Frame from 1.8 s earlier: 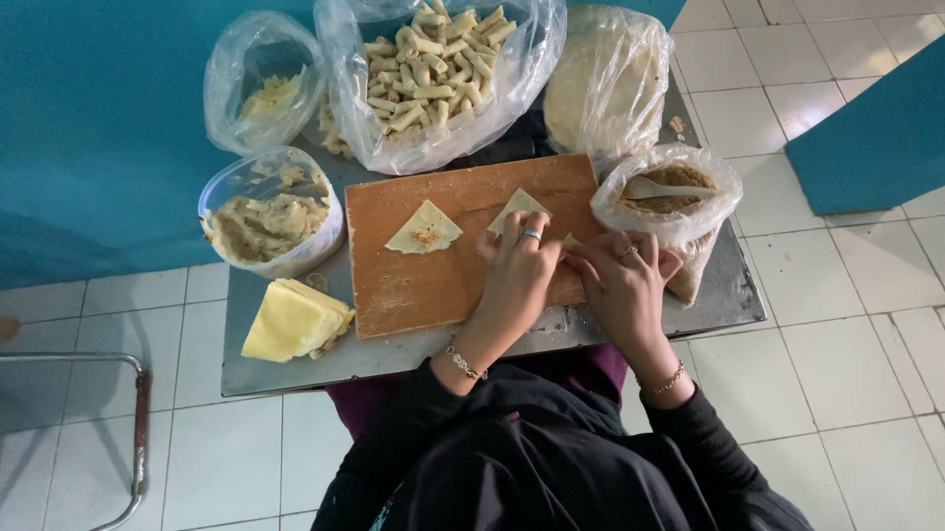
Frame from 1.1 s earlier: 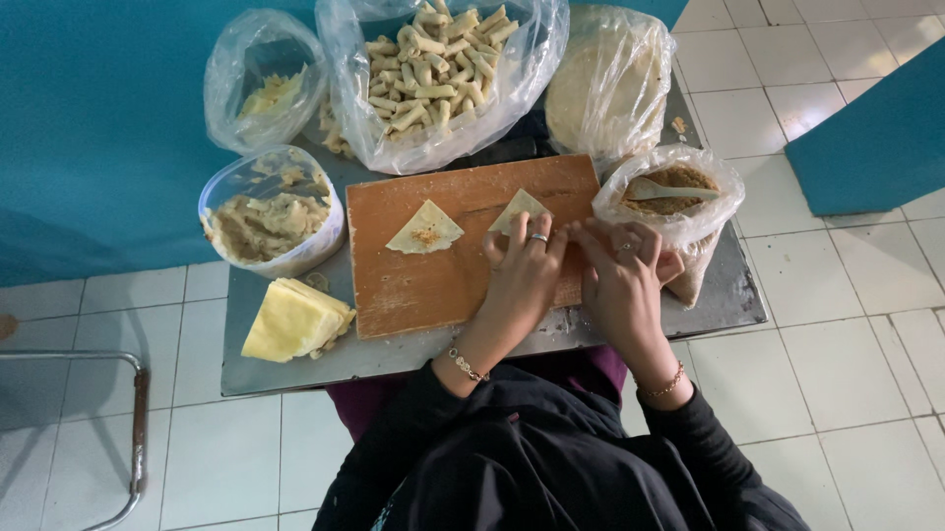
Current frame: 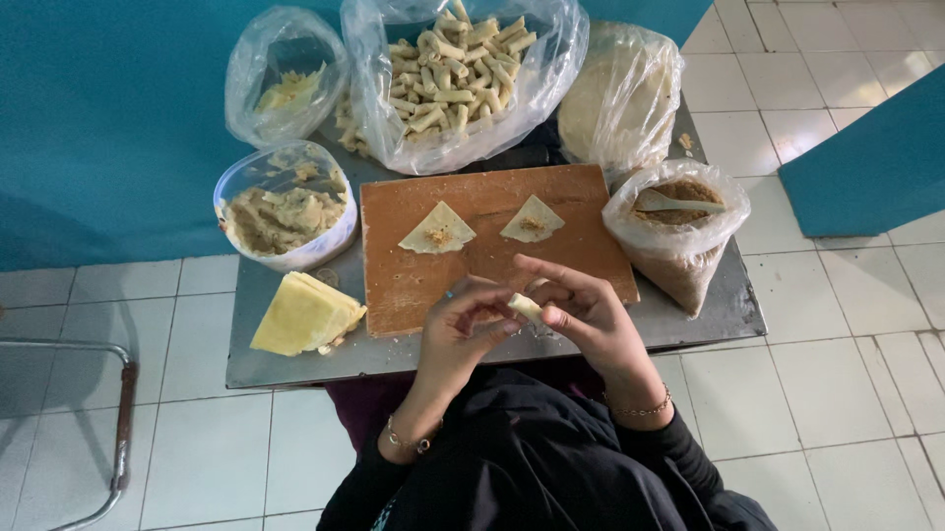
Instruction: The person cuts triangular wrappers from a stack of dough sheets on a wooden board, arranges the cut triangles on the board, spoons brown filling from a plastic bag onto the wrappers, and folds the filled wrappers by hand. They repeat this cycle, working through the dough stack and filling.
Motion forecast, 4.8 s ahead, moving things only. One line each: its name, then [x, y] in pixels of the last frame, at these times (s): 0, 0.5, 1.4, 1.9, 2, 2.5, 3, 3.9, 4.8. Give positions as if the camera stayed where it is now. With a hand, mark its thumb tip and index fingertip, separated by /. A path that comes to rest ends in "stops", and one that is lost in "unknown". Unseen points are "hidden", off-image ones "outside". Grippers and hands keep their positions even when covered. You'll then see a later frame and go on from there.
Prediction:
small rolled filled wrapper: [526, 307] [521, 324] [317, 291] [348, 285] [368, 281] [391, 292] [400, 293] [403, 299] [414, 307]
left hand: [519, 324]/[515, 292] [526, 339]/[525, 319] [325, 296]/[311, 282] [354, 292]/[344, 275] [372, 292]/[358, 273] [401, 300]/[392, 273] [393, 300]/[389, 276] [403, 303]/[398, 278] [416, 312]/[414, 284]
right hand: [546, 317]/[522, 263] [548, 317]/[524, 268] [374, 232]/[345, 211] [423, 256]/[375, 236] [451, 279]/[398, 258] [460, 296]/[410, 279] [468, 302]/[424, 294] [479, 313]/[433, 289] [479, 312]/[438, 301]

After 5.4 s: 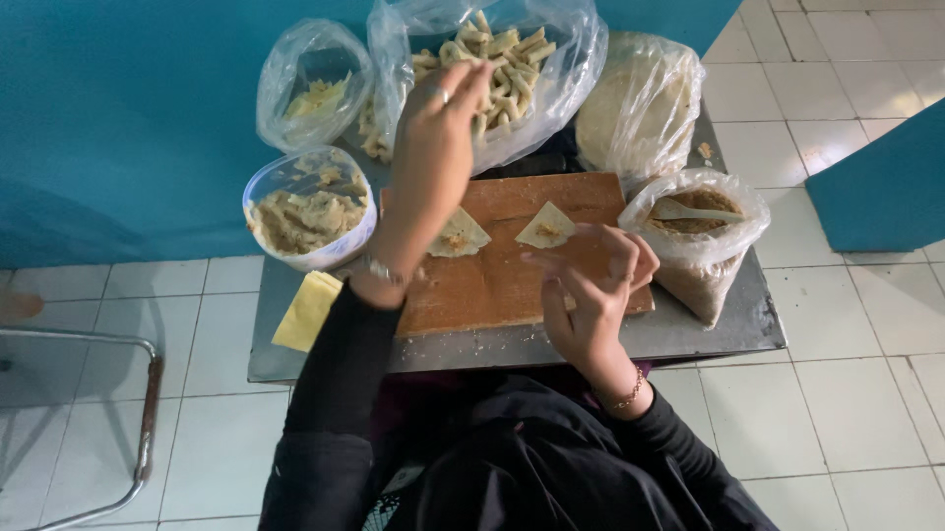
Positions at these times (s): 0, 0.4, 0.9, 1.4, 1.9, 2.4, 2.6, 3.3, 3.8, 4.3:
left hand: [468, 99]/[492, 58] [511, 229]/[501, 226] [509, 239]/[516, 234] [539, 215]/[548, 198] [544, 224]/[558, 206] [544, 231]/[538, 228] [536, 242]/[536, 233] [542, 227]/[536, 224] [532, 218]/[532, 218] [540, 225]/[536, 220]
right hand: [552, 281]/[531, 263] [587, 227]/[588, 215] [563, 229]/[577, 230] [562, 228]/[567, 221] [568, 227]/[566, 217] [568, 239]/[558, 228] [572, 241]/[556, 229] [555, 240]/[567, 211] [554, 233]/[555, 223] [571, 233]/[558, 219]

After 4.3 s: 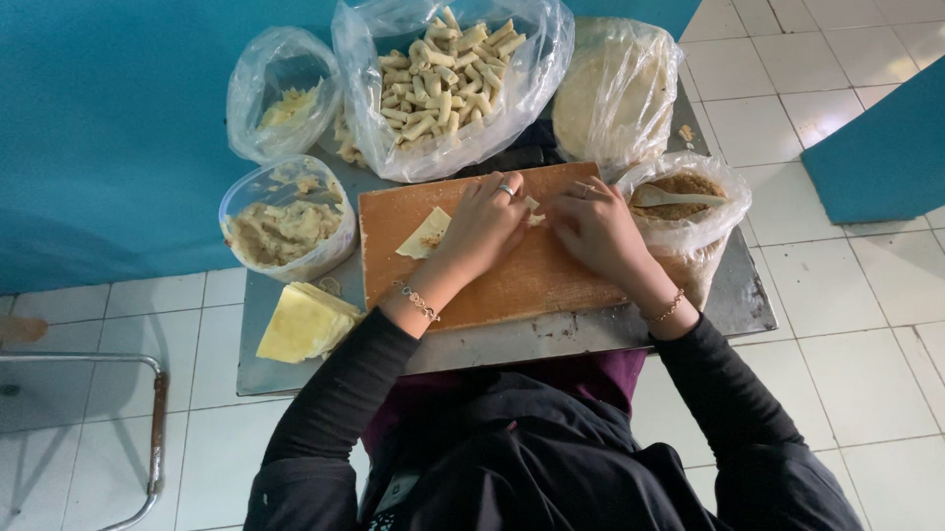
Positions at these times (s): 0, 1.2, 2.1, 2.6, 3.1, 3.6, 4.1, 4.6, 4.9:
dough wrapper with brown filling: [533, 211] [535, 214] [526, 199] [529, 190] [527, 187] [442, 125] hidden hidden hidden
dough wrapper with brown filling: [428, 235] [428, 235] [428, 235] [434, 235] [440, 235] [442, 234] [447, 233] stops
left hand: [526, 218]/[522, 214] [524, 210]/[520, 205] [507, 205]/[513, 189] [472, 237]/[477, 220] [418, 270]/[421, 254] [414, 250]/[398, 231] [423, 254]/[412, 249] [424, 242]/[419, 240] [437, 231]/[432, 218]
right hand: [559, 225]/[545, 211] [538, 220]/[543, 207] [546, 210]/[534, 196] [546, 192]/[533, 170] [531, 184]/[522, 179] [432, 113]/[432, 107] [465, 196]/[460, 185] [469, 238]/[478, 230] [465, 235]/[468, 220]

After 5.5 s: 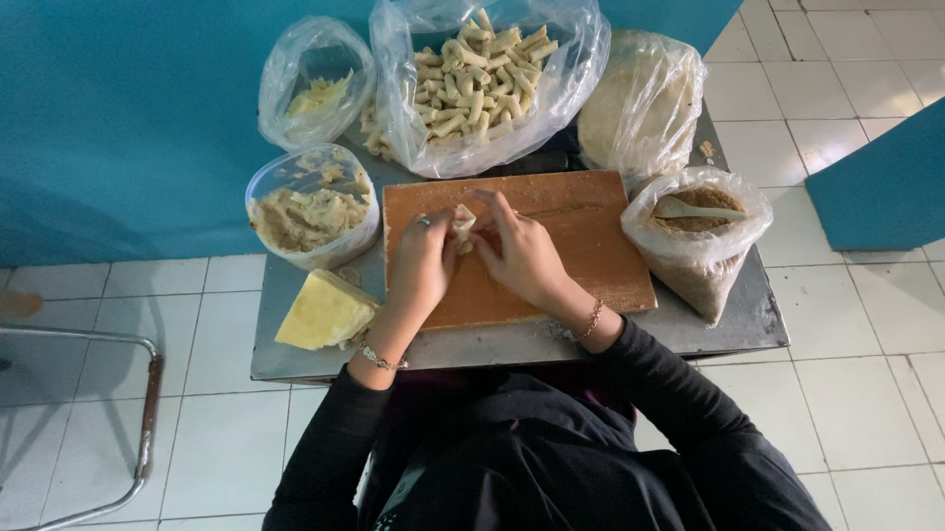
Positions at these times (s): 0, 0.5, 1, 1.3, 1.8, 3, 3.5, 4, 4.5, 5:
dough wrapper with brown filling: [462, 229] [461, 229] [459, 224] [459, 224] [460, 220] [457, 217] [459, 217] [457, 215] stops
left hand: [451, 240]/[463, 217] [454, 239]/[459, 229] [461, 245]/[462, 230] [459, 247]/[460, 229] [462, 230]/[456, 225] [455, 227]/[451, 225] [448, 232]/[449, 222] [453, 224]/[452, 219] [449, 219]/[451, 218] [439, 222]/[451, 210]
right hand: [476, 241]/[475, 192] [479, 246]/[469, 199] [474, 245]/[469, 235] [476, 237]/[478, 230] [467, 236]/[469, 226] [470, 236]/[471, 227] [467, 231]/[471, 226] [466, 231]/[468, 216] [466, 225]/[474, 217] [475, 221]/[470, 216]

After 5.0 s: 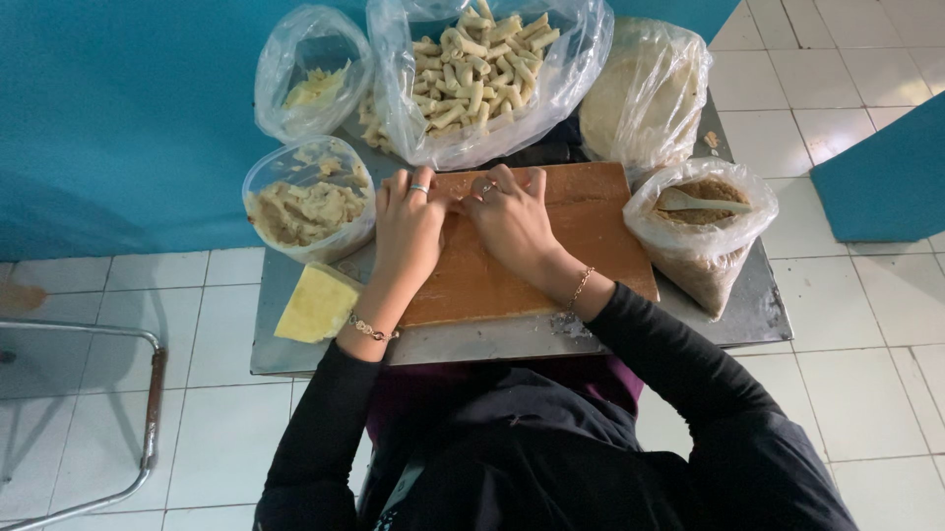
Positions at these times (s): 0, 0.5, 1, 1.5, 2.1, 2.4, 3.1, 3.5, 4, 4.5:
thin stack of yellow dough sheets: [316, 302] [316, 302] [316, 302] [341, 297] [339, 299] [333, 301] [507, 270] [503, 269] [514, 282] [517, 285]
left hand: [439, 215]/[451, 203] [441, 214]/[451, 178] [384, 266]/[402, 239] [320, 294]/[297, 280] [321, 296]/[300, 270] [316, 323]/[312, 306] [424, 314]/[483, 237] [467, 304]/[493, 242] [497, 317]/[498, 254] [525, 328]/[517, 261]
right hand: [475, 214]/[470, 209] [479, 207]/[469, 196] [459, 189]/[469, 182] [484, 120]/[479, 126] [508, 126]/[511, 60] [494, 220]/[487, 156] [536, 267]/[546, 222] [523, 292]/[536, 267] [522, 324]/[522, 308] [525, 318]/[529, 302]

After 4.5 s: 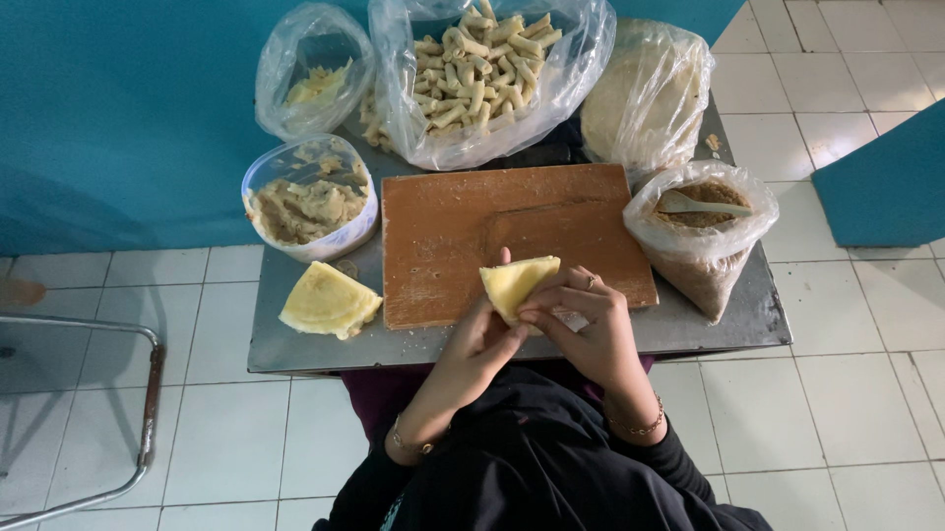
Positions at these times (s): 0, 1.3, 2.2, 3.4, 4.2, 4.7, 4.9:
thin stack of yellow dough sheets: [517, 286] [501, 311] [481, 283] [517, 292] [536, 336] [485, 296] [434, 266]
single triangular dough wrapper: hidden [564, 279] [596, 265] stops
single triangular dough wrapper: hidden hidden hidden hidden [577, 300] [719, 207] [567, 218]
left hand: [524, 329]/[517, 262] [499, 297]/[505, 270] [465, 293]/[462, 250] [526, 337]/[495, 252] [525, 352]/[540, 306] [456, 307]/[472, 283] [413, 281]/[417, 249]
right hand: [524, 319]/[528, 303] [593, 267]/[581, 275] [590, 294]/[589, 279] [531, 321]/[526, 308] [600, 269]/[595, 273] [750, 221]/[734, 213] [618, 200]/[601, 197]

